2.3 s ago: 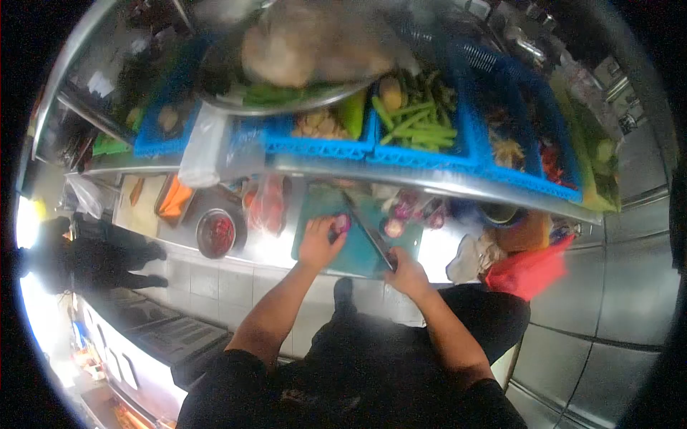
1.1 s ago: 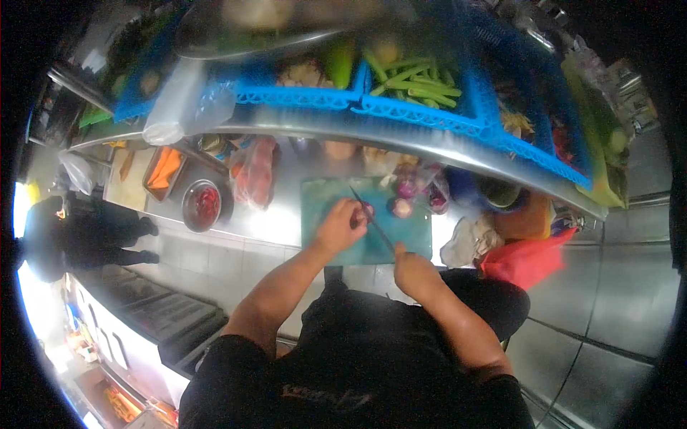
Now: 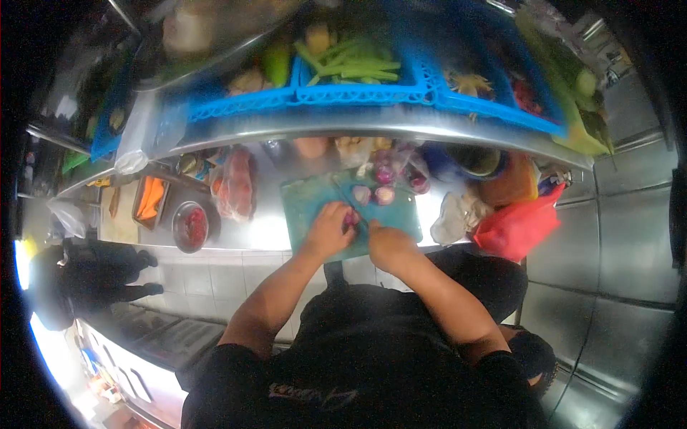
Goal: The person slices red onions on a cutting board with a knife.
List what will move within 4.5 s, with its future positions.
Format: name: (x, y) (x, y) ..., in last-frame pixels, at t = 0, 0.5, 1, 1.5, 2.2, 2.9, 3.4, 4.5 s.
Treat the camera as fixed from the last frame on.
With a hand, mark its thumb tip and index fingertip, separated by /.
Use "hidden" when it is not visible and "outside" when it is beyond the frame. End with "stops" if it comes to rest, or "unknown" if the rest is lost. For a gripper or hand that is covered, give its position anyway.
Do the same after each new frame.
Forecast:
right hand: (379, 242)/(378, 233) (372, 234)/(373, 226) (374, 237)/(375, 230) (374, 237)/(374, 227) (372, 240)/(373, 232) (376, 238)/(374, 227) (381, 244)/(379, 233) (384, 255)/(385, 246)

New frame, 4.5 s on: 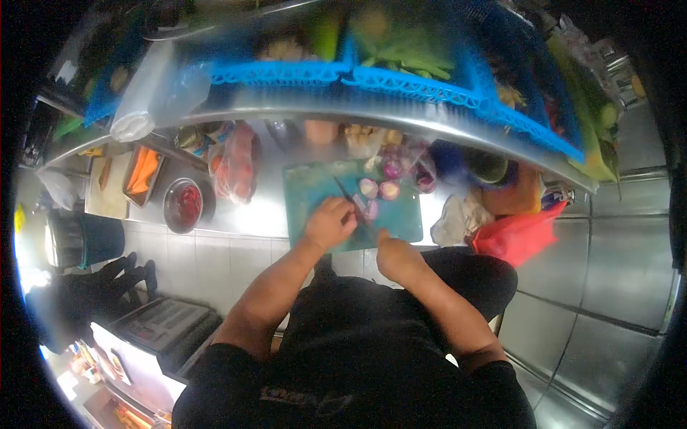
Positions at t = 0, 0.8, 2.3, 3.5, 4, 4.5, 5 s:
kitchen knife: (359, 211) (357, 196) (362, 200) (363, 190) stops
right hand: (386, 252)/(387, 242) (376, 236)/(378, 224) (378, 239)/(383, 224) (380, 235)/(384, 229) (379, 239)/(384, 236) (383, 240)/(389, 240) (385, 234)/(388, 233)

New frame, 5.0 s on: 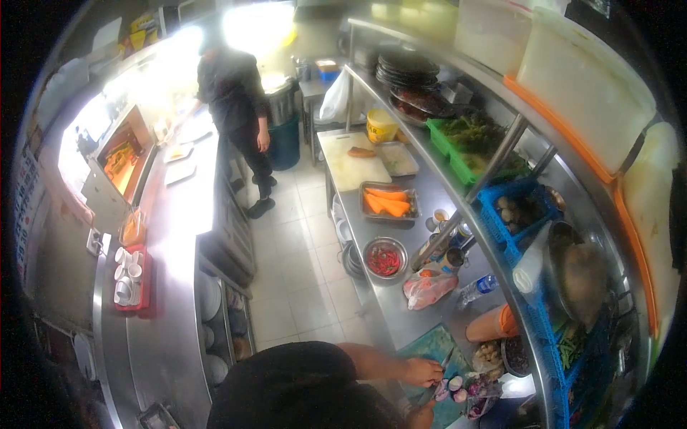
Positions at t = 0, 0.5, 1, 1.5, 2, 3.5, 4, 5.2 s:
kitchen knife: (439, 379) (438, 382) (436, 383) (436, 384) (435, 384) (435, 382) (434, 384) (431, 395)
right hand: (410, 411)/(412, 412) (408, 414)/(410, 415) (411, 412)/(410, 414) (412, 410)/(411, 413) (413, 410)/(412, 411) (412, 410)/(412, 412) (411, 413)/(412, 412) (417, 417)/(427, 413)

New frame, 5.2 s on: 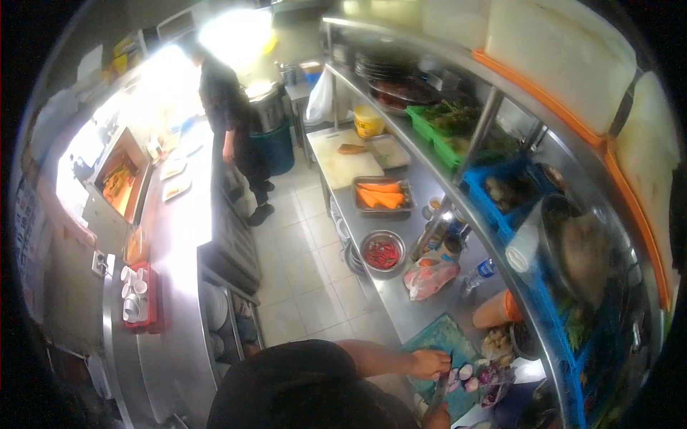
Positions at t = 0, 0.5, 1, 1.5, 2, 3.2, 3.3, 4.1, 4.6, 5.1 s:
kitchen knife: (442, 386) (462, 382) outside outside outside outside outside (459, 403) (461, 394) (461, 395)
peeled red onion: (451, 378) (468, 390) (458, 386) hidden hidden hidden hidden hidden hidden hidden
left hand: (437, 377)/(441, 372) (462, 391)/(473, 384) (455, 381)/(463, 376) (452, 401)/(465, 391) outside outside/(463, 428) (453, 405)/(462, 403) (432, 379)/(441, 373) stops
right hand: (429, 409)/(439, 404) (445, 414)/(452, 408) outside outside outside outside outside outside/(451, 427) (452, 421)/(455, 416) (451, 423)/(456, 416)

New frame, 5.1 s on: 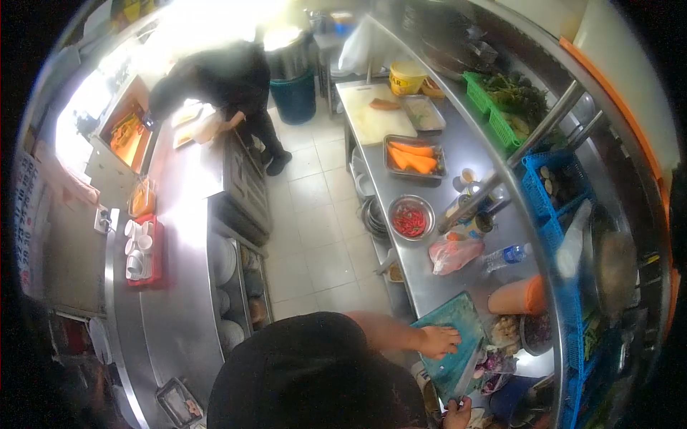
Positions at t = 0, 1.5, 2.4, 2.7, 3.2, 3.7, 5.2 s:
left hand: (440, 356)/(452, 351) (439, 357)/(453, 351) (438, 357)/(453, 351) (439, 357)/(453, 351) (439, 358)/(452, 350) (440, 357)/(453, 350) (487, 382)/(495, 381)
right hand: (452, 406)/(457, 399) (438, 398)/(445, 394) (429, 401)/(442, 394) (431, 400)/(440, 394) (432, 398)/(442, 391) (433, 398)/(438, 397) (434, 376)/(442, 374)

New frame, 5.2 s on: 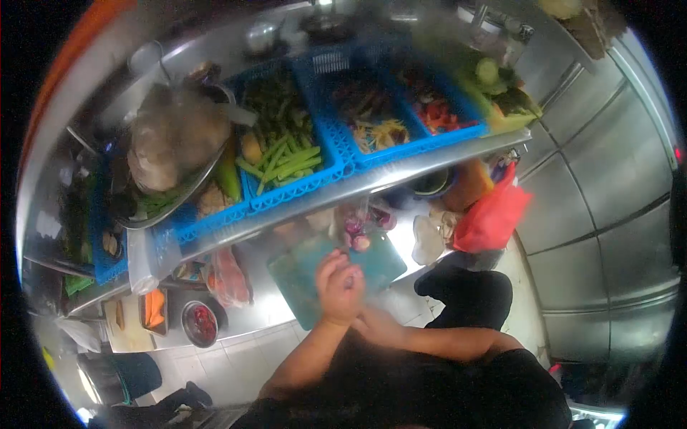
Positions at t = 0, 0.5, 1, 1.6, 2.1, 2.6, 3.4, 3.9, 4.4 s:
kitchen knife: hidden (405, 303) (503, 207) (469, 287) (487, 285) (449, 282) (352, 266) (341, 274) (331, 267)
peeled red onion: (349, 282) (448, 133) hidden hidden hidden hidden hidden hidden hidden
left hand: (355, 271)/(353, 267) (464, 134)/(463, 108) (395, 28)/(398, 17) (359, 259)/(362, 240) (401, 240)/(402, 224) (377, 231)/(374, 216) (336, 296)/(335, 284) (341, 290)/(335, 278) (340, 290)/(336, 277)
right hand: (350, 321)/(350, 308) (394, 278)/(391, 251) (485, 294)/(473, 266) (466, 319)/(466, 310) (472, 327)/(474, 318) (415, 315)/(414, 310) (384, 292)/(380, 282) (375, 295)/(371, 288) (361, 286)/(360, 279)

